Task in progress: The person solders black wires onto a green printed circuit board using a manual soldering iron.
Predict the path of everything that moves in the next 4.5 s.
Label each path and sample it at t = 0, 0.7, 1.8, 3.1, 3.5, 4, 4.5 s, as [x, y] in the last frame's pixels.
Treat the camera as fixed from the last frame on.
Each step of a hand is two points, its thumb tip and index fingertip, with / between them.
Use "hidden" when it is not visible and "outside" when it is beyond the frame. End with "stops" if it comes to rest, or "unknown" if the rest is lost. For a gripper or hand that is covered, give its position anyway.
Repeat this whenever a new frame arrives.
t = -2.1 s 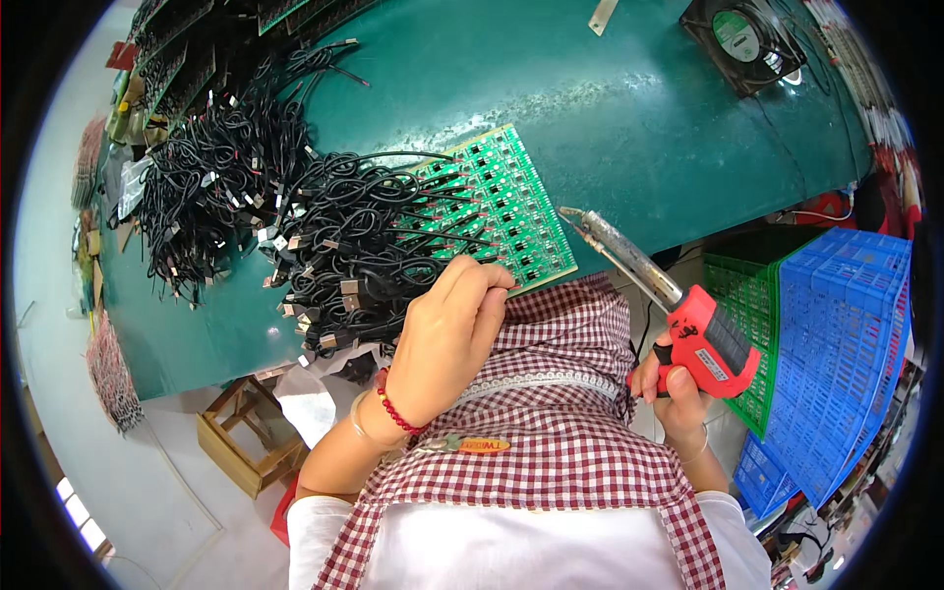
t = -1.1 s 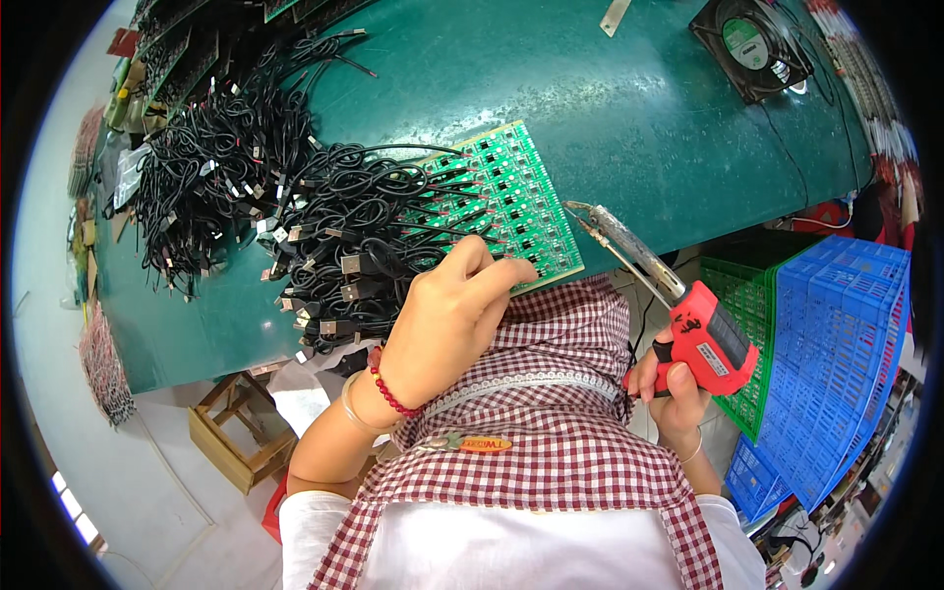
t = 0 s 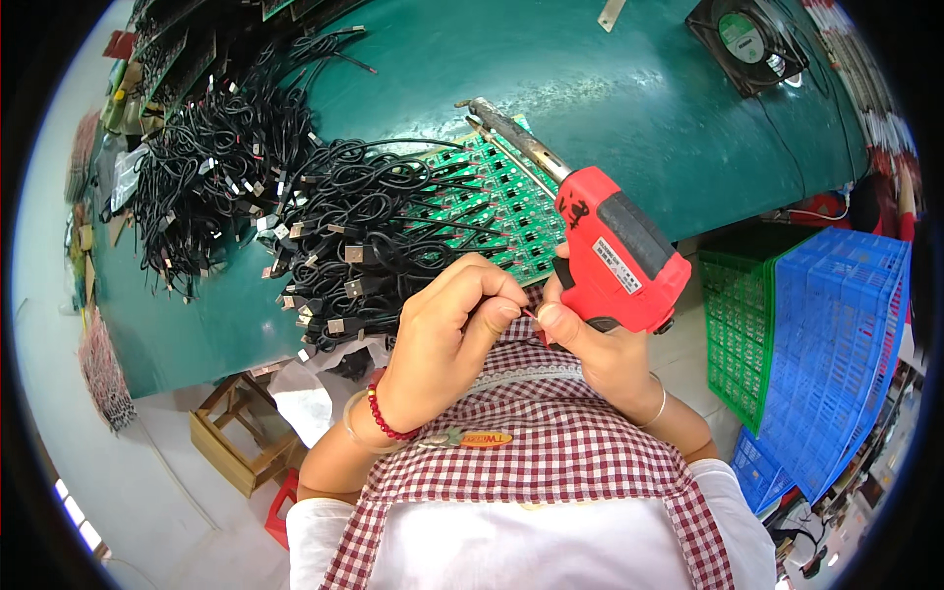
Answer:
red soldering gun: [602, 229] [602, 231] [671, 362] [682, 362] [678, 363] [661, 372] [671, 370]
left hand: [511, 302]/[509, 299] [520, 312]/[514, 309] [510, 276]/[505, 269] unknown
right hand: [542, 314]/[559, 248] [544, 308]/[558, 247] [641, 400]/[638, 396] [646, 403]/[642, 392] [649, 404]/[642, 386] [633, 412]/[633, 408] [641, 411]/[633, 387]

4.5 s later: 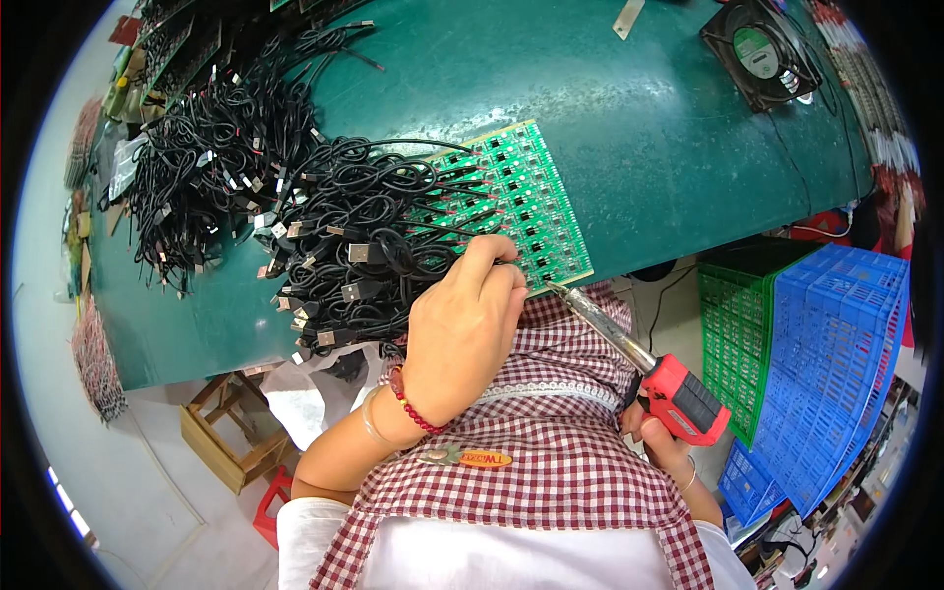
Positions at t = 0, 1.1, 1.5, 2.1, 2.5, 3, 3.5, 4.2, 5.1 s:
red soldering gun: [671, 386] [664, 372] [659, 374] [860, 270] [853, 148] [867, 255] [865, 269] [857, 272] [823, 248]
black USB cable: hidden hidden hidden hidden hidden [342, 60] [431, 88] [478, 85] [410, 129]
black USB cable: hidden hidden hidden hidden hidden [349, 39] [511, 55] stops
left hand: [512, 292]/[511, 285] [509, 276]/[509, 273] [510, 277]/[510, 273] [498, 273]/[500, 270] [483, 297]/[490, 282] [338, 47]/[335, 32] [383, 68]/[392, 49] [481, 99]/[487, 86] [498, 132]/[509, 123]
right hand: [639, 426]/[632, 402] [628, 414]/[629, 409] [628, 414]/[628, 411] [837, 282]/[825, 253] [837, 144]/[828, 153] [852, 254]/[845, 230] [849, 273]/[841, 248] [840, 286]/[830, 259] [800, 274]/[783, 244]

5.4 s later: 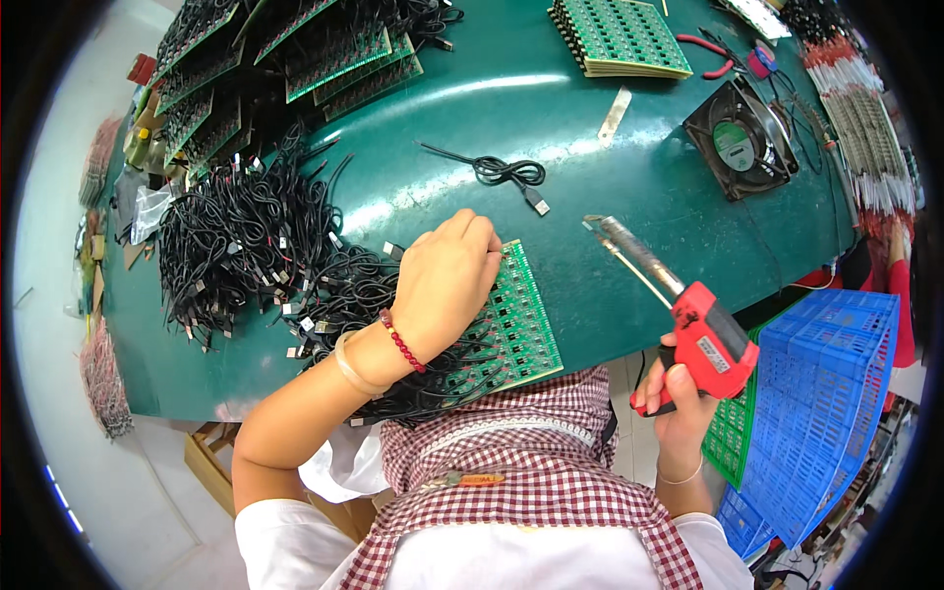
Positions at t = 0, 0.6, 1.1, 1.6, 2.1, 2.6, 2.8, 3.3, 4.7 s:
red soldering gun: [704, 327] [637, 333] [630, 341] [641, 345] [641, 352] [633, 352] [628, 355] [631, 356] [687, 337]
black USB cable: [401, 254] [405, 244] [403, 242] [403, 242] [407, 246] [411, 245] [414, 245] [414, 245] [429, 227]
left hand: [492, 254]/[485, 249] [489, 255]/[482, 249] [492, 256]/[484, 250] [492, 255]/[485, 250] [497, 259]/[492, 251] [496, 259]/[493, 251] [495, 258]/[493, 251] [494, 260]/[492, 252] [463, 152]/[432, 175]
right hand: [675, 366]/[669, 334] [614, 376]/[612, 354] [606, 383]/[606, 367] [615, 386]/[614, 354] [614, 394]/[612, 366] [608, 394]/[606, 369] [599, 398]/[599, 389] [600, 399]/[599, 394] [656, 370]/[651, 342]

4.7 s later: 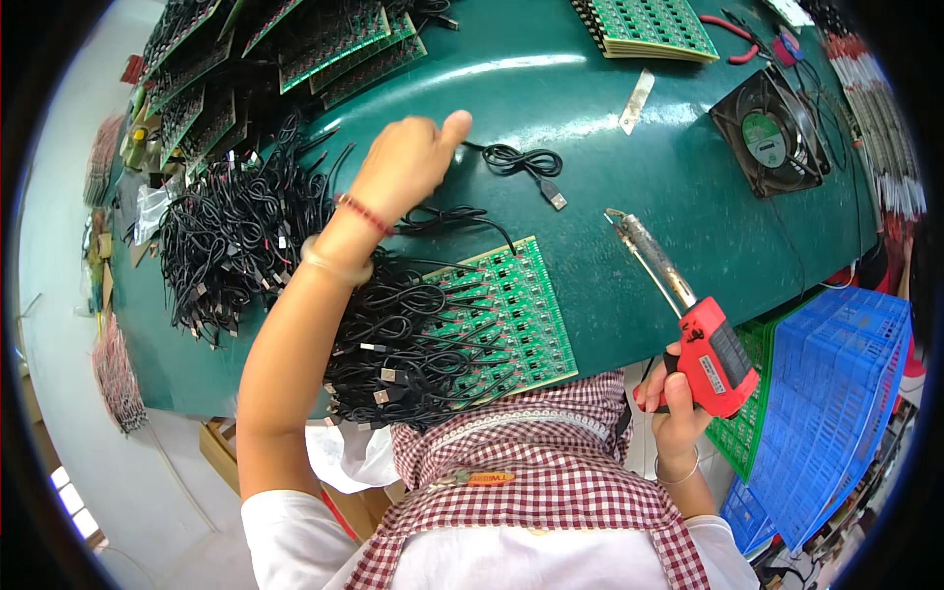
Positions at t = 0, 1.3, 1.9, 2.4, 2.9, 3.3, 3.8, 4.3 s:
red soldering gun: [708, 342] [721, 349] [653, 355] [658, 356] [662, 359] [652, 368] [659, 373] [688, 362]
black USB cable: [521, 161] [411, 272] [406, 274] [407, 273] [405, 272] [400, 274] [401, 274] hidden
left hand: [471, 135]/[439, 160] [504, 278]/[507, 266] [501, 268]/[493, 263] [503, 267]/[493, 262] [502, 265]/[493, 262] [510, 268]/[497, 264] [513, 267]/[500, 263] [464, 208]/[454, 206]
right hand: [674, 376]/[671, 345] [686, 382]/[680, 351] [626, 396]/[627, 368] [628, 397]/[628, 369] [629, 401]/[627, 392] [622, 408]/[623, 385] [624, 411]/[623, 379] [653, 396]/[650, 366]

